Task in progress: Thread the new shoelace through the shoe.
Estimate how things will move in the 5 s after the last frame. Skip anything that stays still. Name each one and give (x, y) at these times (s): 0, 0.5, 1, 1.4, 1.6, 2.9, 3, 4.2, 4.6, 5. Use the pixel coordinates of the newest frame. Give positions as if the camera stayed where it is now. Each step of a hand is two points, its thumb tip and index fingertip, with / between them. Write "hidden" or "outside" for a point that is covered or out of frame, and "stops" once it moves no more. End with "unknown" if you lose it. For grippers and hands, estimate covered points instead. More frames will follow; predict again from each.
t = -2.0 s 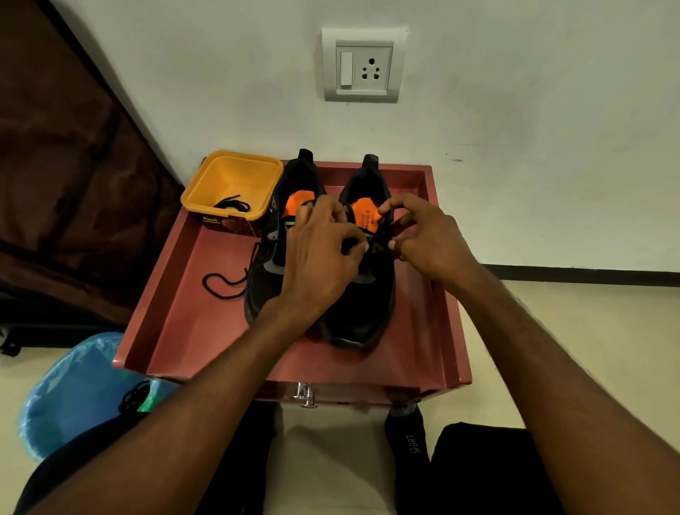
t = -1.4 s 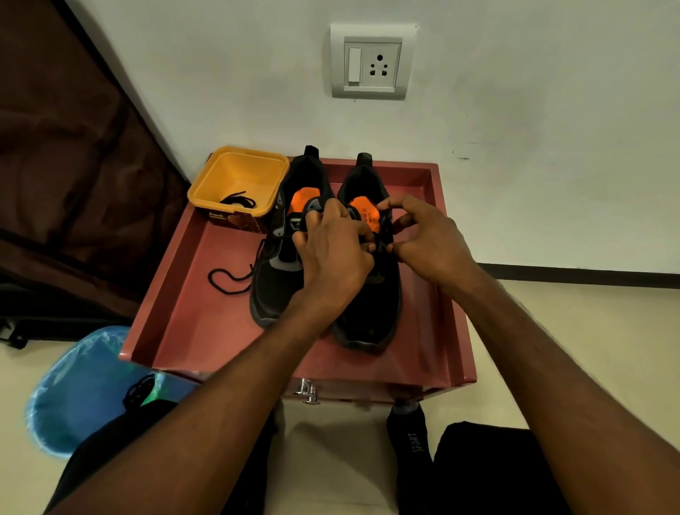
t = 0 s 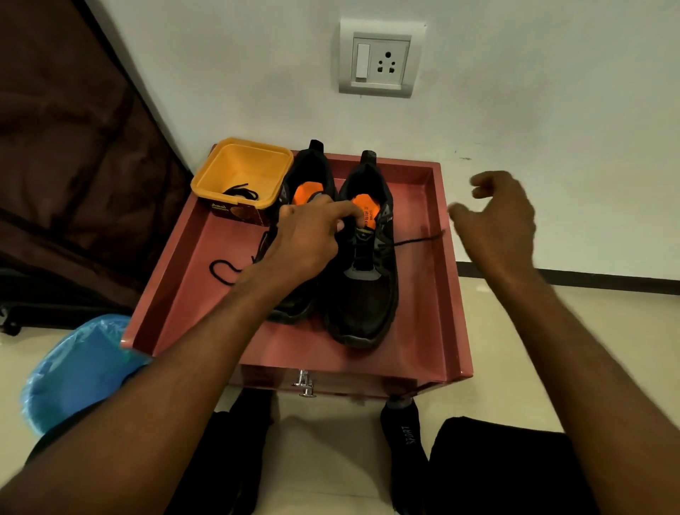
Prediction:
black shoelace: (404, 242) (411, 238) (413, 230) (411, 226) (383, 238) (363, 233) (369, 228) stops
left hand: (329, 224)/(358, 221) (336, 226)/(362, 220) (347, 231)/(365, 220) (347, 234)/(365, 218) (348, 233)/(359, 205) (343, 178)/(363, 198) (342, 173)/(369, 194) (362, 199)/(361, 205) (350, 210)/(361, 200) (351, 223)/(367, 210)
right hand: (455, 207)/(468, 187) (459, 201)/(453, 192) (439, 213)/(436, 192) (453, 215)/(444, 209) (387, 234)/(391, 216) (365, 224)/(360, 210) (370, 211)/(367, 195) (375, 210)/(371, 204) (381, 214)/(376, 214) (381, 224)/(374, 219)

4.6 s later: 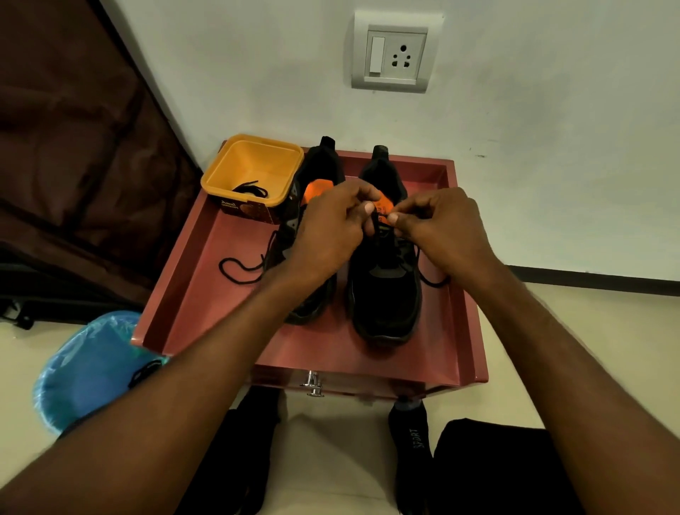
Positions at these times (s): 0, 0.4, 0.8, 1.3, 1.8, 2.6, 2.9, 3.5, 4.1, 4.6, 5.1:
black shoelace: (386, 227) (384, 229) (375, 240) (370, 243) (372, 243) (369, 243) (373, 245) (376, 248) (367, 239) stops
black shoe with orange tongue: (384, 258) (383, 259) (377, 269) (375, 270) (375, 270) (379, 269) stops
left hand: (363, 209)/(375, 199) (363, 222)/(380, 209) (347, 229)/(369, 225) (348, 237)/(354, 213) (351, 240)/(358, 214) (356, 237)/(355, 209) (362, 245)/(359, 230) (363, 234)/(361, 234) (347, 196)/(344, 205) (350, 206)/(352, 207) (350, 226)/(350, 229)
right hand: (395, 213)/(390, 213) (395, 223)/(388, 219) (380, 233)/(375, 229) (380, 237)/(368, 227) (384, 242)/(370, 231) (376, 234)/(368, 229) (388, 235)/(379, 223) (384, 248)/(373, 224) (377, 248)/(375, 221) (401, 247)/(375, 226) (422, 245)/(390, 231)

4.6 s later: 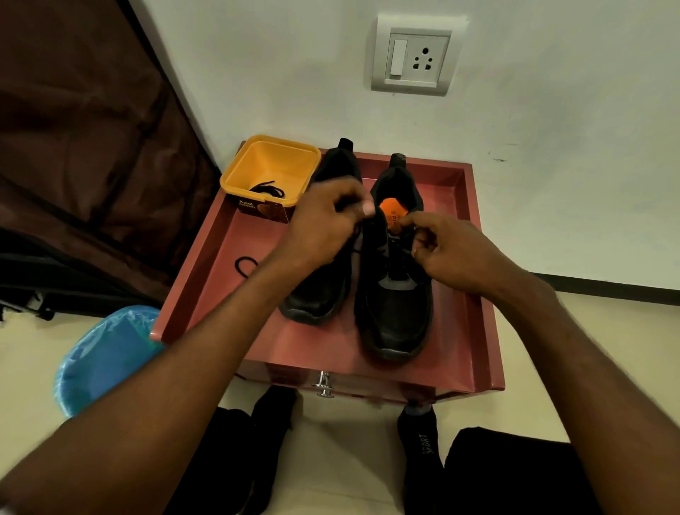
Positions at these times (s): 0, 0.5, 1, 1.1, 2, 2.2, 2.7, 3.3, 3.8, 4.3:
black shoelace: (387, 242) (387, 242) (369, 219) (364, 222) (412, 244) (412, 229) (416, 211) (416, 215) (410, 226) (406, 235)
left hand: (368, 207)/(371, 209) (367, 228)/(366, 231) (342, 189)/(343, 195) (346, 194)/(339, 192) (371, 189)/(370, 184) (397, 201)/(402, 203) (364, 235)/(350, 241) (380, 226)/(368, 237) (396, 227)/(393, 231) (395, 219)/(396, 227)
right hand: (418, 250)/(392, 228) (440, 248)/(407, 234) (420, 230)/(396, 226) (391, 237)/(369, 227) (435, 238)/(442, 232) (430, 222)/(424, 221) (487, 189)/(473, 184) (460, 198)/(453, 199) (437, 208)/(432, 204) (436, 232)/(412, 203)

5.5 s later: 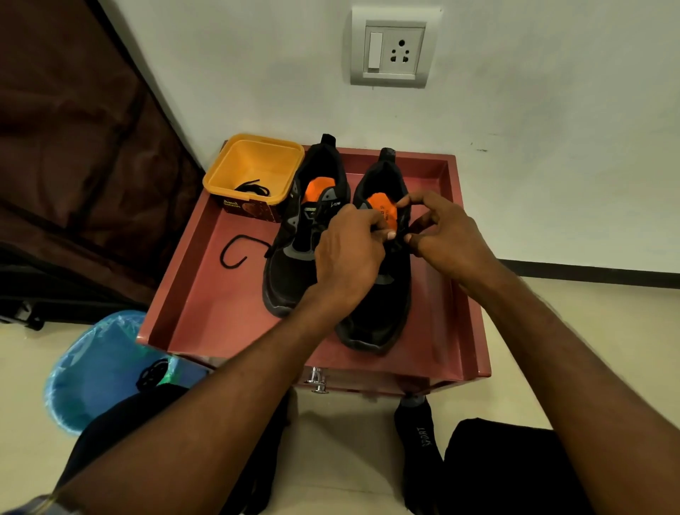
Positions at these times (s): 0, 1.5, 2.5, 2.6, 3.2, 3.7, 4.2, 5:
black shoelace: (396, 237) (421, 216) (418, 226) (410, 237) (384, 239) (377, 225) (389, 216) (381, 210)
left hand: (388, 226)/(387, 230) (346, 220)/(365, 206) (343, 219)/(353, 208) (356, 220)/(356, 221) (350, 228)/(359, 226) (351, 172)/(364, 198) (358, 173)/(388, 195) (364, 198)/(364, 197)
right hand: (406, 238)/(399, 202) (493, 169)/(496, 161) (463, 202)/(459, 189) (418, 220)/(419, 205) (415, 234)/(405, 229) (384, 207)/(376, 206) (415, 189)/(413, 192) (398, 210)/(398, 179)

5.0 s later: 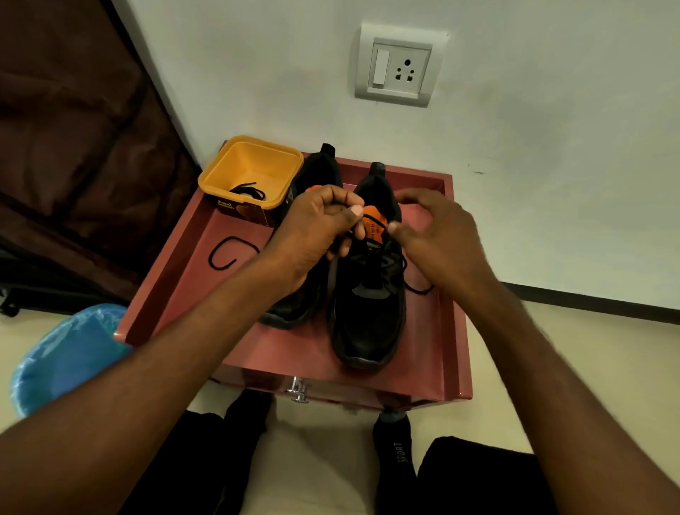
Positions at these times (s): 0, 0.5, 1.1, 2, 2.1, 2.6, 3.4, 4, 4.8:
black shoelace: (374, 223) (373, 228) (369, 239) (365, 248) (366, 248) (364, 251) (361, 254) (346, 226) (337, 220)
left hand: (358, 210)/(358, 209) (353, 212)/(364, 214) (347, 227)/(362, 218) (338, 236)/(359, 228) (342, 236)/(360, 222) (350, 250)/(347, 237) (345, 243)/(343, 245) (319, 178)/(327, 186) (320, 226)/(339, 206)
right hand: (391, 224)/(393, 193) (383, 219)/(376, 220) (378, 225)/(375, 219) (370, 241)/(361, 237) (368, 240)/(360, 235) (368, 241)/(359, 237) (353, 270)/(372, 221) (354, 266)/(374, 218) (347, 255)/(345, 231)

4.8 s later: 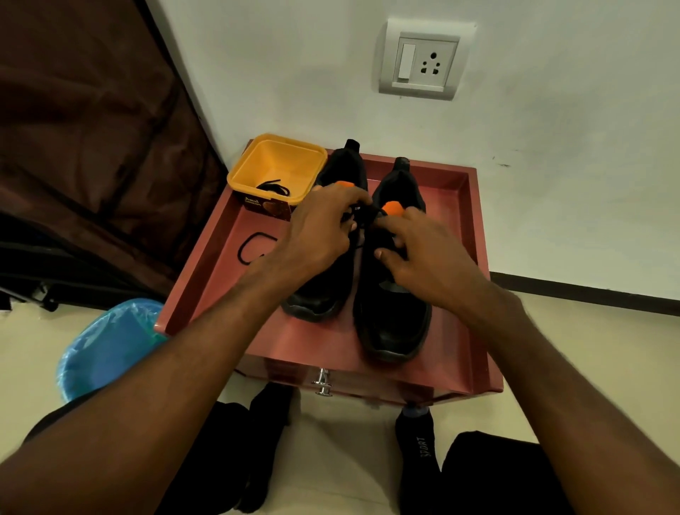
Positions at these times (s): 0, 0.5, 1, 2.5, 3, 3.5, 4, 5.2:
black shoelace: (364, 216) (395, 245) (423, 235) (408, 227) (400, 240) (408, 242) (410, 245) (412, 245)
left hand: (348, 221)/(367, 201) (327, 219)/(334, 206) (435, 205)/(425, 187) (405, 217)/(400, 214) (389, 222)/(394, 215) (400, 235)/(398, 232) stops
right hand: (375, 250)/(373, 226) (405, 235)/(407, 225) (438, 209)/(425, 206) (424, 212)/(412, 209) (428, 247)/(405, 207) (422, 250)/(417, 214) (419, 250)/(420, 218) (419, 245)/(417, 216)

